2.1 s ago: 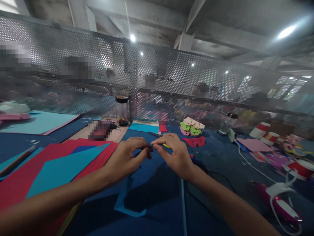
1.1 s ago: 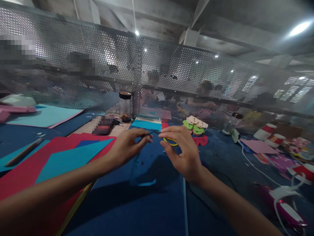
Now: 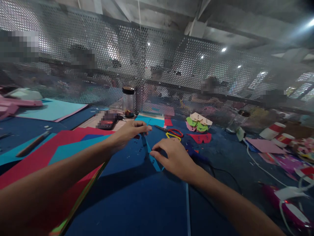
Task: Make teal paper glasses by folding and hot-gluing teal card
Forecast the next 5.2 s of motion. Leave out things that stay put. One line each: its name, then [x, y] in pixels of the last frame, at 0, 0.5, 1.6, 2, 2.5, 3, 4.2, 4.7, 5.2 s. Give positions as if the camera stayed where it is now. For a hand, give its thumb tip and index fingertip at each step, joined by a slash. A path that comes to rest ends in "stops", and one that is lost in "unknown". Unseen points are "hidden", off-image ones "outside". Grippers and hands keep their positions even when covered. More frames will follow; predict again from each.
teal paper glasses: [151, 149] [151, 140] [158, 137] [159, 136] [158, 136] [158, 133] [170, 129] [203, 112] [201, 119]
left hand: [153, 128]/[147, 133] [155, 129]/[154, 135] [156, 133]/[156, 138] [154, 135]/[157, 137] [153, 133]/[152, 139] [155, 128]/[158, 126] [154, 138]/[154, 137] stops
right hand: [150, 153]/[153, 153] [160, 144]/[160, 146] [165, 137]/[165, 140] [166, 136]/[166, 139] [165, 136]/[166, 139] [167, 134]/[167, 137] [177, 127]/[176, 130] [209, 109]/[207, 110] [202, 114]/[202, 112]

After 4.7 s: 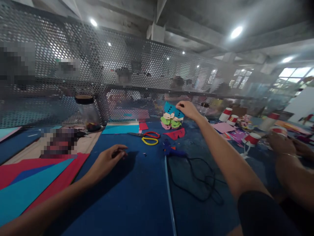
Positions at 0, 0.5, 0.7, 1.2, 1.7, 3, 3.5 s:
teal paper glasses: [173, 110] [174, 116] stops
triangular teal card: [27, 191] [27, 191] [27, 191] [27, 191] [27, 191] [27, 191] outside
left hand: [126, 151]/[127, 148] [126, 151]/[128, 149] [126, 152]/[128, 149] [126, 153]/[128, 150] [126, 153]/[128, 151] [75, 169]/[76, 159] [60, 179]/[50, 170]
right hand: [177, 107]/[176, 108] [173, 112]/[173, 110] unknown

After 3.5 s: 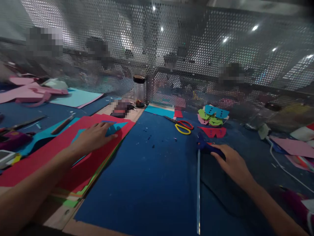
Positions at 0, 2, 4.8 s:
triangular teal card: [93, 135] hidden [149, 180]
blue hot glue gun: [207, 147] [213, 145] [233, 153]
right hand: [213, 152]/[211, 145] [219, 149]/[217, 143] [153, 182]/[154, 167]

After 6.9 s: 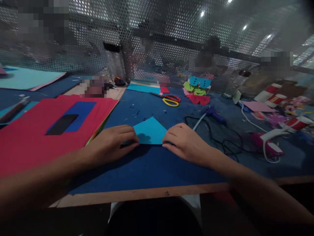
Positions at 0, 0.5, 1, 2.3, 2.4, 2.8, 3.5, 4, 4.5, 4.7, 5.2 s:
left hand: [138, 143]/[137, 145] [137, 143]/[136, 145] [134, 144]/[132, 146] [136, 148]/[130, 149] [136, 147]/[129, 149] [135, 147]/[131, 149] [133, 147]/[131, 149] [143, 146]/[141, 148] stops
right hand: [165, 146]/[165, 144] [164, 147]/[166, 146] [162, 153]/[164, 149] [162, 151]/[164, 151] [159, 152]/[161, 151] [157, 150]/[161, 150] [158, 149]/[162, 150] [158, 148]/[161, 149] [159, 149]/[165, 149] [161, 148]/[167, 150] [161, 148]/[167, 149]

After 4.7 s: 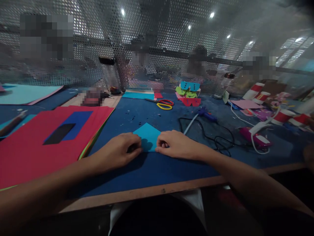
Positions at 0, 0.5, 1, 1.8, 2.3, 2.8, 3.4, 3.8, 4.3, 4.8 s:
right hand: [156, 149]/[162, 150] [156, 149]/[162, 150] [159, 151]/[164, 150] [165, 148]/[168, 150] [167, 150]/[169, 150] [168, 150]/[172, 150] [171, 150]/[175, 150] [172, 150]/[177, 149] stops

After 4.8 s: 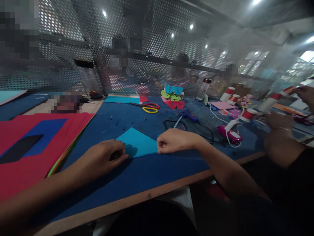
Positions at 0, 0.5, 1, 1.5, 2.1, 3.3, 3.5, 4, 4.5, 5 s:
triangular teal card: [135, 144] [134, 144] [132, 143] [129, 146] [127, 146] [125, 148] [126, 148] [125, 148] [125, 148] [129, 145]
left hand: [128, 155]/[119, 160] [127, 156]/[119, 160] [127, 156]/[119, 159] [114, 161]/[114, 162] [106, 161]/[103, 163] [90, 165]/[88, 167] [88, 165]/[86, 168] [80, 166]/[79, 169] [72, 169]/[73, 166] [121, 160]/[118, 160]
right hand: [160, 153]/[164, 152] [154, 154]/[158, 152] [140, 155]/[145, 154] stops

